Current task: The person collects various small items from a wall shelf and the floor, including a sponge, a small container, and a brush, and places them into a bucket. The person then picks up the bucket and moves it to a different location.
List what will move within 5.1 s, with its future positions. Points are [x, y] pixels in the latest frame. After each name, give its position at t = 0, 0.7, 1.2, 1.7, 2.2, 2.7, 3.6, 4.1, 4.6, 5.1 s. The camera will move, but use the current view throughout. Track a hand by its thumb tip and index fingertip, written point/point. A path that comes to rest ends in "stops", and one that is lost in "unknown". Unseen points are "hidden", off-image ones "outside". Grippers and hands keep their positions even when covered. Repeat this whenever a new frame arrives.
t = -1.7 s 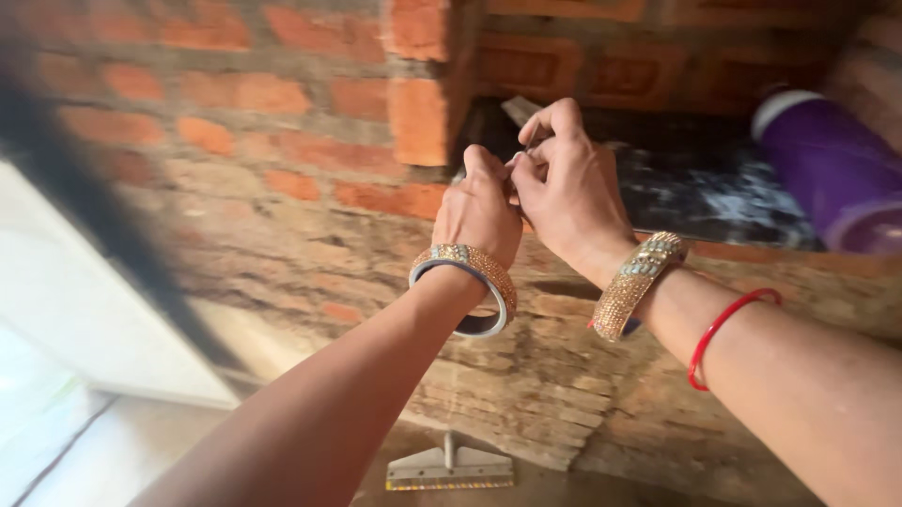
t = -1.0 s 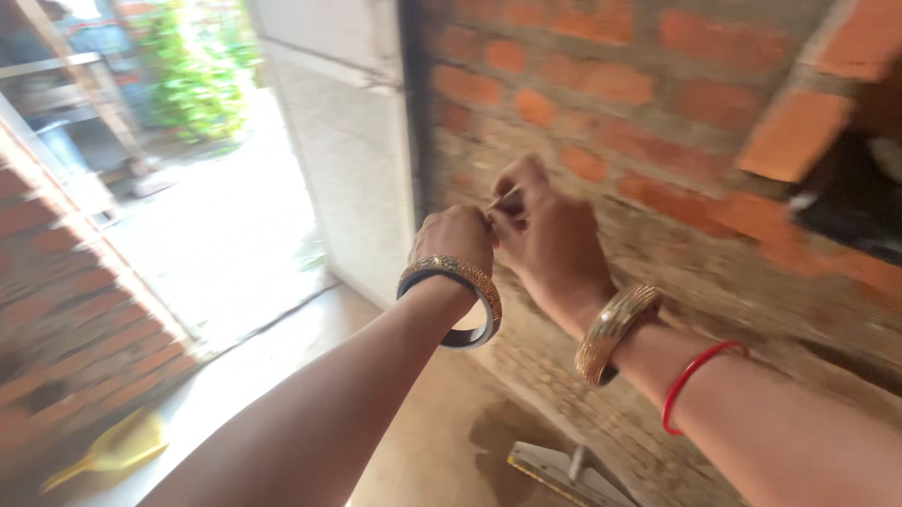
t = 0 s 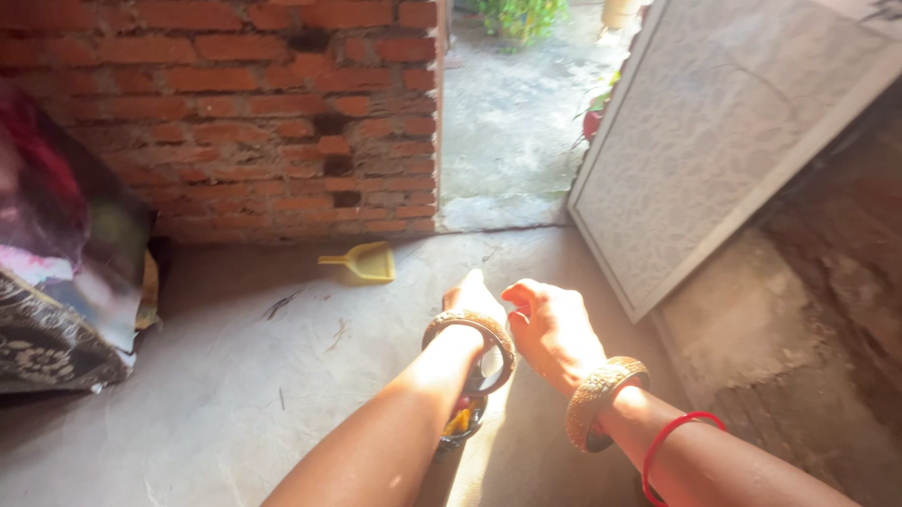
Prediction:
left hand: [489, 306]/[478, 273] [476, 273]/[472, 248] [428, 351]/[385, 325] outside unknown
right hand: [511, 313]/[504, 292] [488, 265]/[478, 245] [416, 342]/[393, 307] unknown

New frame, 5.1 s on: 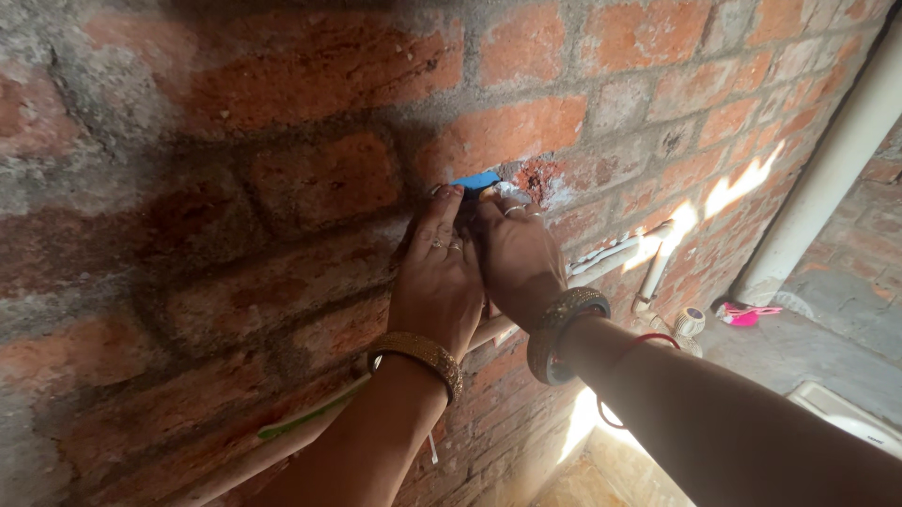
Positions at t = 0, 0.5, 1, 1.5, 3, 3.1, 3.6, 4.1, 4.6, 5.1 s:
small orange container: [510, 214] [498, 221] [609, 249] [789, 325] outside outside hidden hidden hidden hidden
yellowish brush with dark bristles: hidden hidden [593, 239] [754, 314] outside hidden hidden hidden hidden hidden
left hand: [472, 263]/[459, 261] [482, 277]/[479, 232] [563, 290]/[561, 252] [696, 363]/[667, 333] outside outside unknown
right hand: [470, 233]/[476, 213] [490, 239]/[496, 229] [604, 282]/[609, 267] [784, 380]/[785, 351] outside outside unknown

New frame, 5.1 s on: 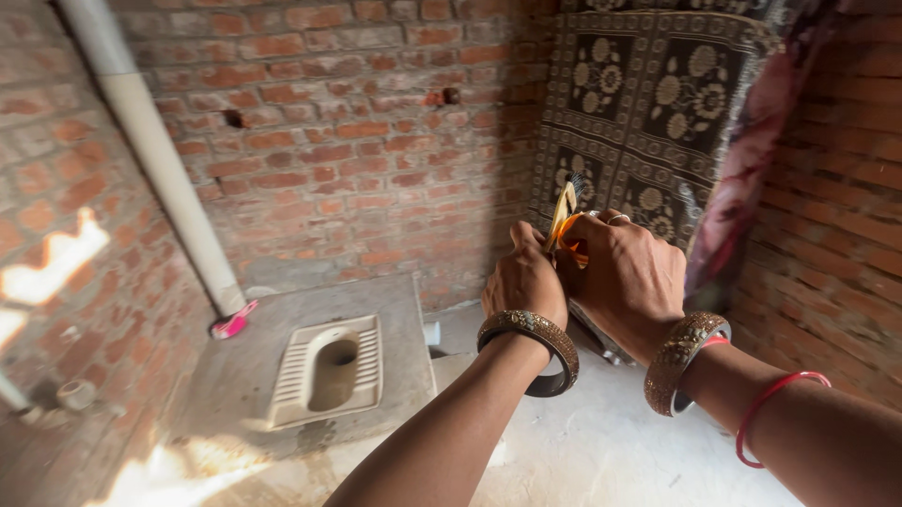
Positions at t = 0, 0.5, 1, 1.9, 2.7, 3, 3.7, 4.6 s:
small orange container: [572, 237] [634, 248] [752, 281] outside hidden hidden hidden hidden
yellowish brush with dark bristles: [562, 213] [626, 222] [746, 257] outside hidden hidden hidden hidden
left hand: [537, 241]/[537, 246] [602, 253]/[597, 255] [711, 292]/[703, 281] outside outside outside [799, 426]/[807, 435] [569, 365]/[565, 366]
right hand: [555, 261]/[568, 249] [611, 267]/[629, 259] [725, 301]/[742, 294] outside outside outside [815, 428]/[815, 426] [561, 362]/[571, 360]

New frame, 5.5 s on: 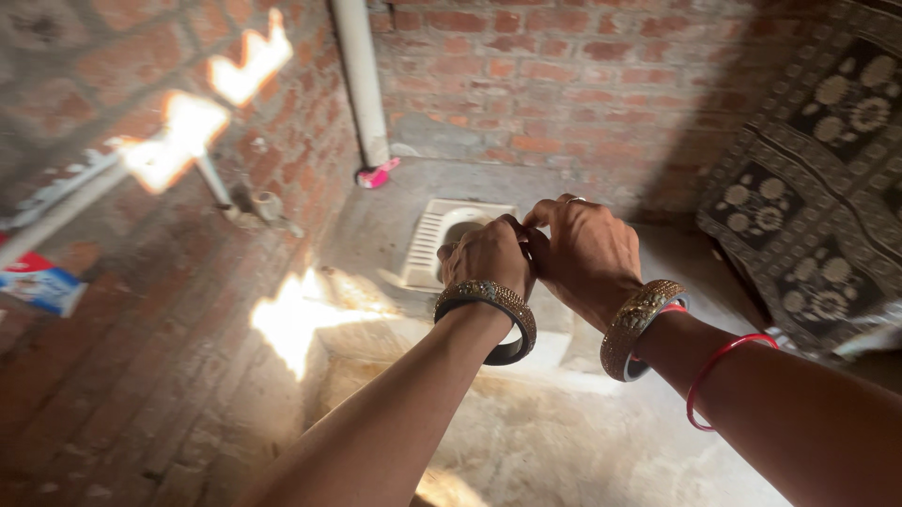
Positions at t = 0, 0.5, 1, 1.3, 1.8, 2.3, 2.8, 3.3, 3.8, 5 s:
white tube with pink band: hidden outside outside hidden hidden hidden outside outside [165, 170] [103, 169]
left hand: [517, 242]/[521, 241] [315, 221]/[319, 211] [41, 266]/[0, 239] outside outside outside outside outside [62, 175]/[81, 182] [137, 192]/[139, 176]
right hand: [524, 237]/[530, 233] [311, 211]/[314, 197] [50, 280]/[36, 251] outside outside outside outside/[39, 231] [55, 223]/[90, 219] [147, 161]/[219, 127] [93, 159]/[83, 136]

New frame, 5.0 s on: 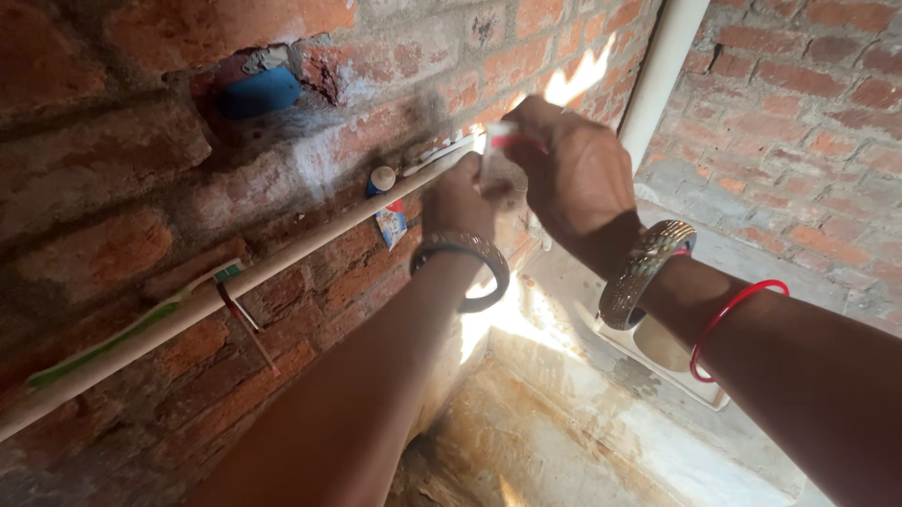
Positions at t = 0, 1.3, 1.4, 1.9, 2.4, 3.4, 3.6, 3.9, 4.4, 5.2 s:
white tube with pink band: [500, 152] [490, 148] [498, 146] [540, 164] [645, 164] outside outside outside hidden outside
left hand: [496, 176]/[498, 162] [503, 145]/[485, 158] [515, 141]/[480, 158] [526, 141]/[531, 157] [657, 135]/[651, 164] outside outside outside unknown
right hand: [515, 146]/[518, 124] [518, 216]/[516, 141] [526, 200]/[526, 137] [545, 189]/[547, 146] [668, 191]/[674, 146] outside outside outside unknown

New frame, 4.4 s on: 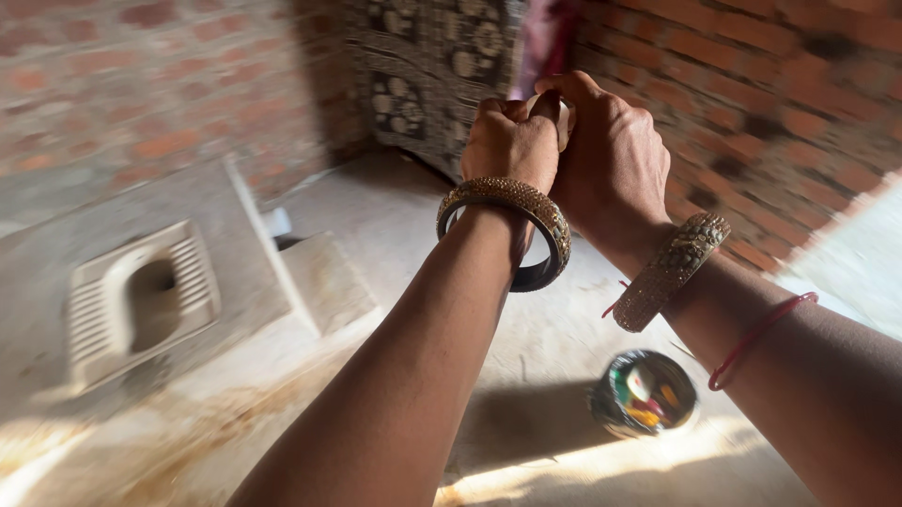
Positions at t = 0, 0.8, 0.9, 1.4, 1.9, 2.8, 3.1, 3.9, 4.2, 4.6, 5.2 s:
white tube with pink band: [564, 121] [612, 291] [616, 309] [638, 384] [638, 384] [638, 384] hidden hidden hidden hidden hidden
left hand: [550, 110]/[524, 113] [756, 239]/[732, 233] [761, 247]/[734, 239] [749, 242]/[740, 247] [679, 195]/[673, 198] [367, 191]/[372, 167] [267, 207]/[270, 177] outside outside unknown
right hand: [527, 133]/[541, 87] [743, 255]/[767, 219] [757, 254]/[776, 224] [745, 249]/[752, 226] [691, 208]/[686, 183] [395, 176]/[381, 144] [293, 185]/[275, 152] outside unknown

